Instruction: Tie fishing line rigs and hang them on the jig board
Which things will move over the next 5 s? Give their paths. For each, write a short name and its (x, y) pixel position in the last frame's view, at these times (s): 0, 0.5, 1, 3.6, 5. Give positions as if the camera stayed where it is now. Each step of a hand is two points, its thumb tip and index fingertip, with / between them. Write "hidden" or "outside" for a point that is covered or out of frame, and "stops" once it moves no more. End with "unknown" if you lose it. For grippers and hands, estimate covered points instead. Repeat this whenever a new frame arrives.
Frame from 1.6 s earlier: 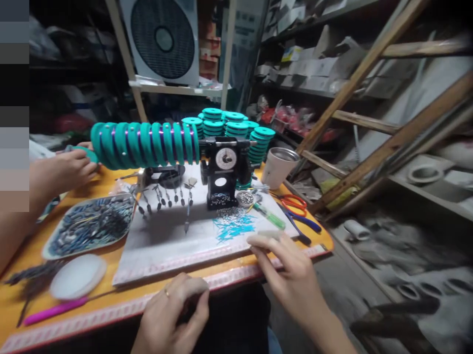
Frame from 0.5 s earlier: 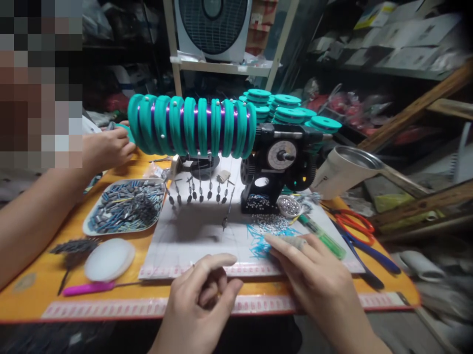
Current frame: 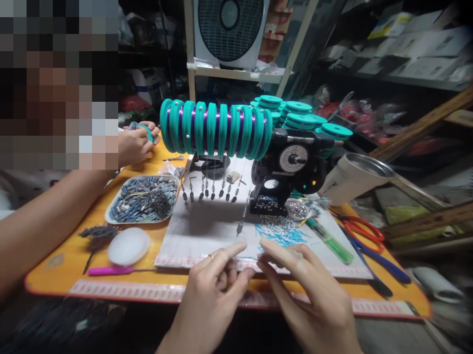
green lighter: (330, 241) (330, 241) (330, 241) hidden (288, 343)
left hand: (248, 267)/(245, 246) (243, 265)/(244, 271) (240, 269)/(241, 269) unknown
right hand: (269, 264)/(263, 242) (282, 255)/(277, 240) (286, 256)/(279, 239) unknown

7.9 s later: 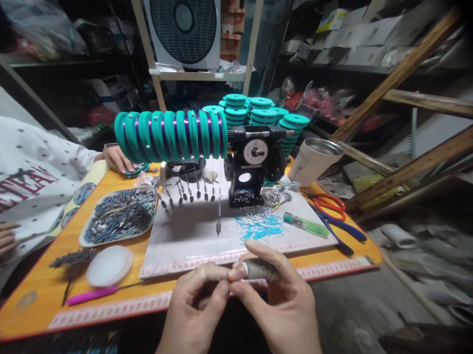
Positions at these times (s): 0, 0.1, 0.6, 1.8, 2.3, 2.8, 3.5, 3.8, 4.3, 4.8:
left hand: (235, 280)/(235, 281) (235, 281)/(234, 282) (232, 280)/(236, 289) (222, 285)/(226, 283) (224, 286)/(227, 286) (222, 280)/(223, 287) (224, 283)/(230, 286) (222, 283)/(228, 289) (221, 287)/(227, 292) (221, 287)/(227, 297)
right hand: (233, 282)/(241, 246) (233, 282)/(242, 246) (233, 284)/(228, 272) (239, 281)/(237, 270) (240, 286)/(238, 268) (229, 280)/(226, 277) (237, 278)/(231, 274) (236, 279)/(231, 277) (234, 280)/(229, 277) (234, 285)/(228, 282)

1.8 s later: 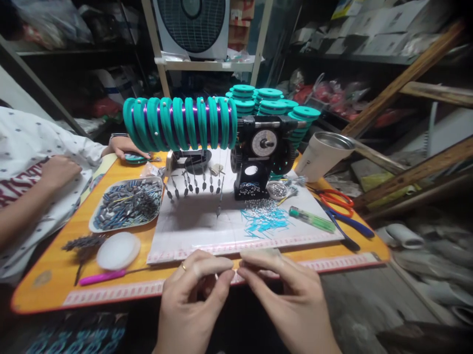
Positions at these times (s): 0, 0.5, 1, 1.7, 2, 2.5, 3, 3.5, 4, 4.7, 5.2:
left hand: (227, 273)/(231, 271) (229, 274)/(232, 274) (227, 268)/(229, 275) (230, 271)/(236, 274) (227, 271)/(234, 276) (226, 274)/(233, 280) (227, 275)/(232, 284) (228, 276)/(234, 285) (228, 276)/(243, 271) (227, 275)/(235, 279) (229, 277)/(236, 282)
right hand: (245, 269)/(243, 259) (245, 275)/(244, 256) (234, 268)/(232, 265) (243, 266)/(237, 262) (242, 267)/(237, 265) (240, 268)/(236, 265) (240, 273)/(234, 270) (239, 274)/(234, 273) (241, 276)/(240, 285) (242, 275)/(241, 281) (242, 275)/(241, 289)

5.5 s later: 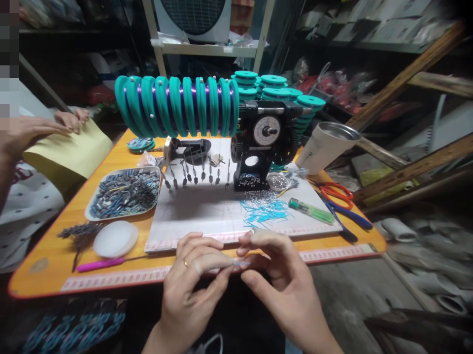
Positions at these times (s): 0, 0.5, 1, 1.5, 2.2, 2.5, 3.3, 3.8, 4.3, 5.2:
pink-handled needle tool: (106, 264) (106, 264) (106, 264) (106, 264) (106, 264) (106, 264) (164, 263) (227, 261) (268, 240) (268, 245)
thin fishing line rig with small fittings: (236, 265) (233, 260) (233, 266) (229, 267) (231, 262) hidden hidden hidden (209, 249) (210, 251)
left hand: (226, 265)/(232, 268) (222, 260)/(225, 250) (223, 263)/(224, 270) (219, 261)/(223, 272) (221, 261)/(223, 267) (225, 263)/(232, 258) (224, 262)/(235, 258) (209, 257)/(203, 265) (205, 250)/(196, 264) (205, 251)/(195, 263)
right hand: (241, 269)/(248, 247) (241, 258)/(251, 244) (239, 260)/(254, 243) (233, 261)/(245, 248) (238, 258)/(250, 237) (236, 256)/(252, 228) (37, 328)/(49, 334) unknown

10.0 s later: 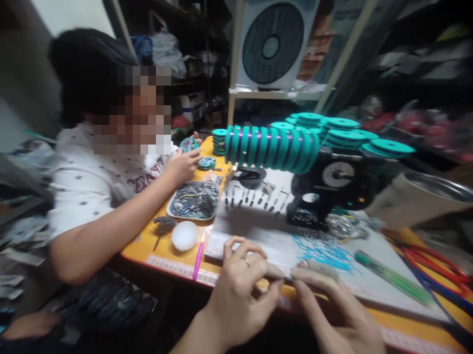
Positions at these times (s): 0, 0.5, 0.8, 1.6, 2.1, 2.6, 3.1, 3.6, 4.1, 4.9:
thin fishing line rig with small fittings: (288, 281) (294, 279) (293, 279) (290, 291) (300, 296) (288, 288) (287, 286) (287, 285) (287, 286) (288, 290)
left hand: (279, 278)/(281, 282) (279, 276)/(293, 282) (282, 279)/(294, 286) (280, 286)/(284, 294) (281, 293)/(299, 291) (277, 286)/(285, 288) (278, 283)/(285, 287) (277, 283)/(283, 286) (277, 282)/(283, 286) (277, 287)/(288, 287)
right hand: (299, 288)/(294, 282) (303, 284)/(297, 287) (302, 288)/(296, 292) (298, 290)/(294, 301) (294, 299)/(296, 301) (347, 227)/(340, 224) (353, 223)/(348, 224) (317, 298)/(312, 295) (310, 296)/(306, 296) (297, 302)/(303, 292)

